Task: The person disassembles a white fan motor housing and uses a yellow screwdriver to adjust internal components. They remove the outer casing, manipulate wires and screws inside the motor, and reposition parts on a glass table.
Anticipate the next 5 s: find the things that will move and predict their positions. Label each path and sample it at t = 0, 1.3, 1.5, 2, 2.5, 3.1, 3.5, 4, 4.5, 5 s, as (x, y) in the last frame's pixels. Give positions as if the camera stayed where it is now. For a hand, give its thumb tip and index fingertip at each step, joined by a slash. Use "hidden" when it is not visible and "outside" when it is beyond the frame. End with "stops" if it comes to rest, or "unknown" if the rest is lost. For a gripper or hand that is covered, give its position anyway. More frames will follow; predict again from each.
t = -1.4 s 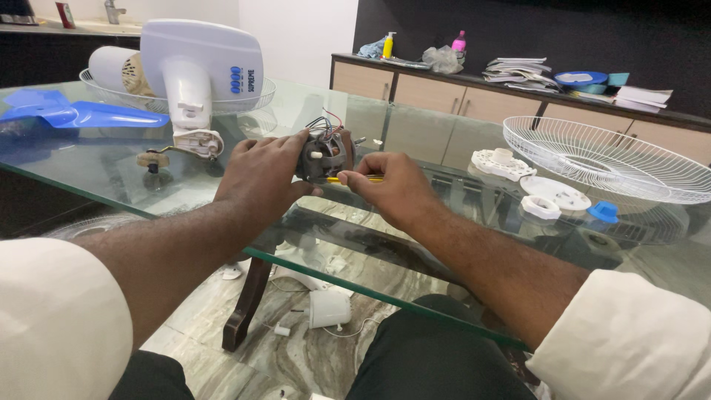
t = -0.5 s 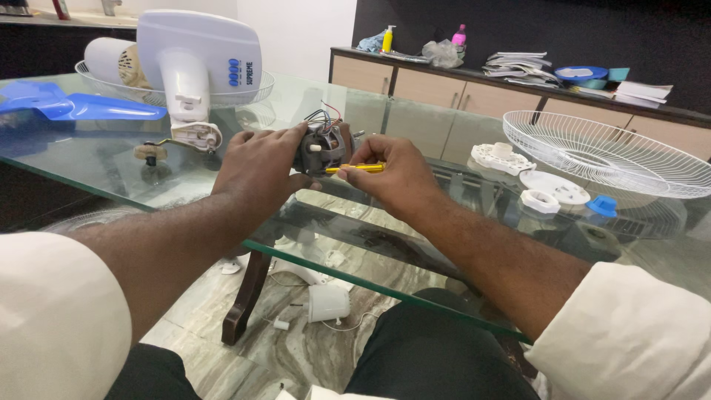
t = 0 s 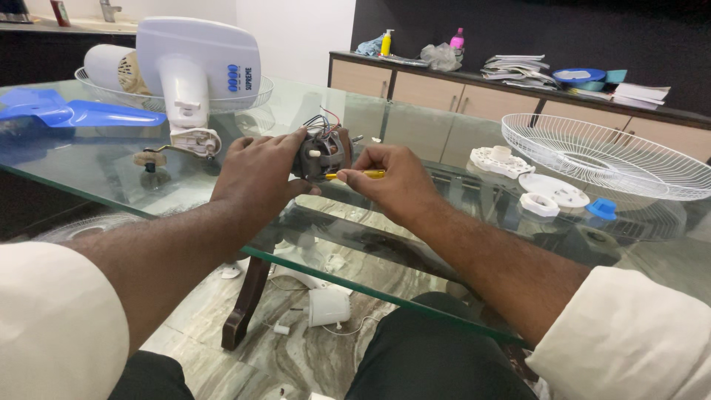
right hand: (340, 177)/(356, 181) (338, 180)/(352, 172) (340, 174)/(355, 177) (343, 173)/(357, 177) (343, 173)/(359, 182) (342, 169)/(358, 178) (337, 182)/(351, 169) (334, 174)/(347, 165) (334, 176)/(351, 167) (336, 178)/(353, 171)

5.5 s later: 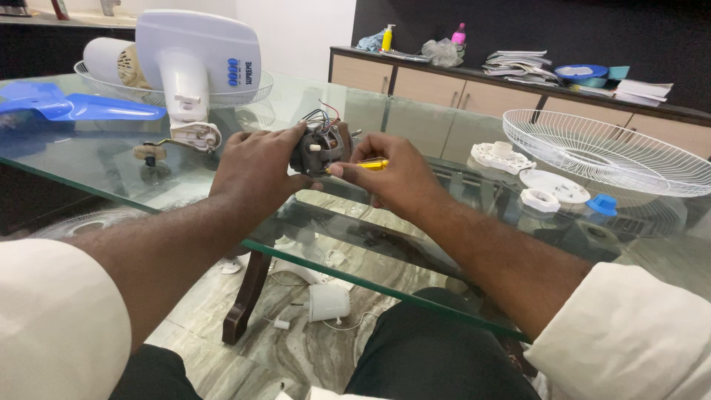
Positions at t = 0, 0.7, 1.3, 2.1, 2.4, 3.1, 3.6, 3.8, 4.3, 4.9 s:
right hand: (337, 170)/(356, 171) (346, 159)/(361, 172) (343, 159)/(359, 174) (339, 169)/(356, 170) (339, 171)/(356, 168) (341, 175)/(358, 166) (345, 159)/(360, 176) (339, 171)/(354, 166) (349, 154)/(357, 165) (348, 158)/(359, 168)

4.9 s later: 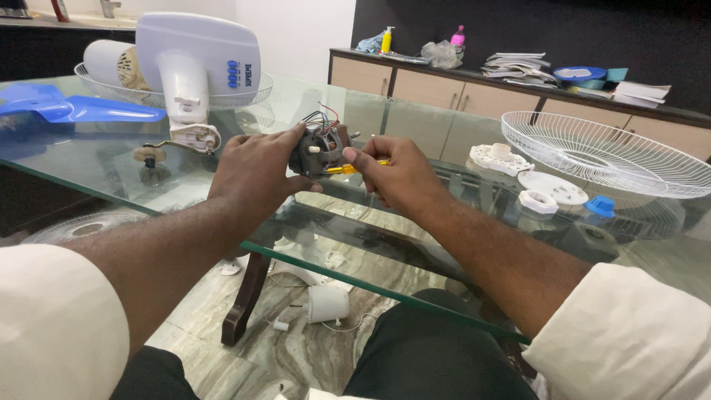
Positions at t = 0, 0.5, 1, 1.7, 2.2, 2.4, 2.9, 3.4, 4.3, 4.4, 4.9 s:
right hand: (347, 160)/(358, 169) (342, 161)/(354, 168) (340, 173)/(352, 164) (340, 178)/(355, 174) (342, 176)/(355, 174) (341, 181)/(354, 173) (344, 172)/(352, 165) (343, 173)/(357, 168) (339, 178)/(352, 164) (341, 168)/(355, 168) (344, 175)/(356, 165)

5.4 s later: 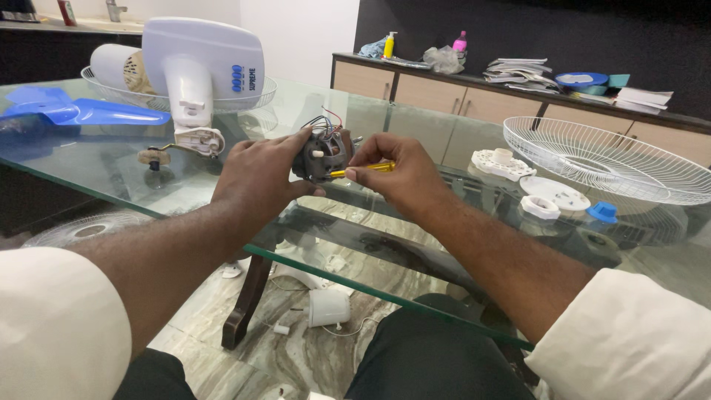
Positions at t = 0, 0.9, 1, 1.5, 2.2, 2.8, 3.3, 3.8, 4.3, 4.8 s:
yellow screwdriver: (359, 170) (358, 165) (356, 167) (356, 168) (358, 170) (360, 171) (352, 181) (347, 163) (331, 162) (324, 162)
right hand: (345, 175)/(355, 168) (344, 168)/(353, 163) (350, 160)/(359, 169) (350, 160)/(362, 166) (344, 176)/(356, 166) (350, 177)/(358, 170) (363, 190)/(360, 177) (332, 184)/(339, 182) (315, 180)/(324, 180) (317, 181)/(323, 179)

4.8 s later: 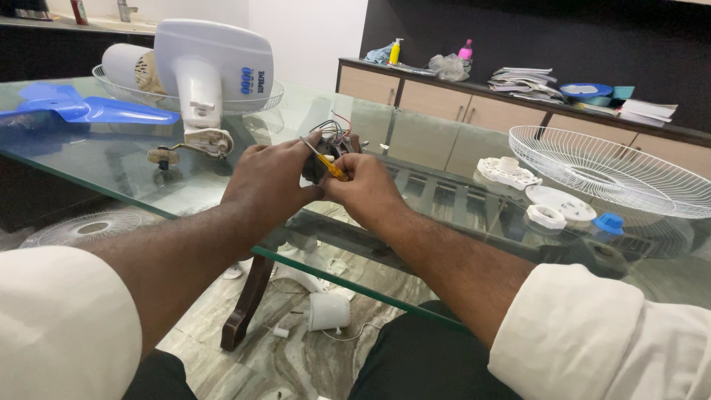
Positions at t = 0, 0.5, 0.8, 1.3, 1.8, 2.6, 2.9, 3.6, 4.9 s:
yellow screwdriver: (330, 166) (330, 166) (331, 163) (331, 162) (331, 162) (335, 165) (340, 161) (477, 163) (471, 168)
left hand: (323, 194)/(317, 132) (325, 195)/(317, 130) (329, 194)/(329, 128) (329, 195)/(333, 136) (331, 196)/(334, 135) (331, 196)/(337, 136) (334, 198)/(337, 135) stops
right hand: (323, 184)/(329, 182) (326, 180)/(326, 177) (327, 179)/(328, 178) (328, 179)/(330, 178) (330, 183)/(330, 182) (336, 186)/(334, 185) (339, 182)/(337, 182) (473, 177)/(481, 176) (460, 181)/(477, 178)

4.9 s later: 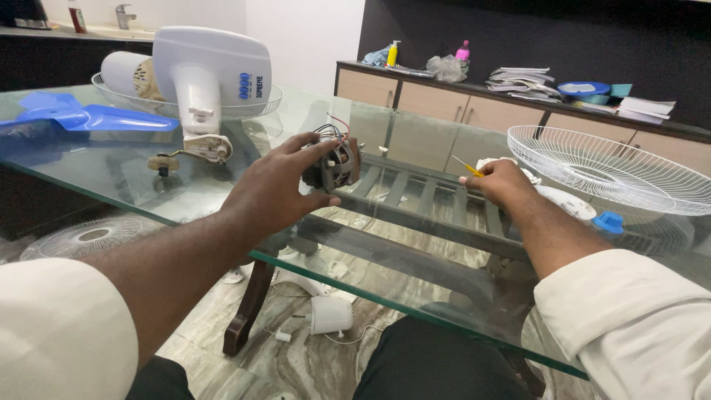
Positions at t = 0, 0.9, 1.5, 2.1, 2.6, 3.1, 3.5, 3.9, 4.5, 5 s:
yellow screwdriver: (473, 170) (368, 162) (351, 168) (352, 168) (360, 168) (363, 169) (422, 151) (472, 151) (489, 174) (484, 163)
small grey gearbox cover: (327, 177) (332, 177) (330, 173) (341, 185) (348, 188) (350, 189) (411, 168) (463, 168) hidden hidden
left hand: (338, 207)/(338, 141) (342, 209)/(346, 139) (338, 208)/(339, 141) (329, 203)/(329, 135) (330, 201)/(326, 136) (329, 201)/(323, 136) (332, 202)/(324, 139) stops
right hand: (463, 183)/(479, 180) (344, 172)/(353, 187) (324, 185)/(338, 197) (334, 180)/(344, 194) (341, 183)/(350, 192) (342, 183)/(354, 188) (404, 161)/(415, 172) (456, 165)/(468, 166) (482, 193)/(510, 184) (474, 178)/(493, 175)

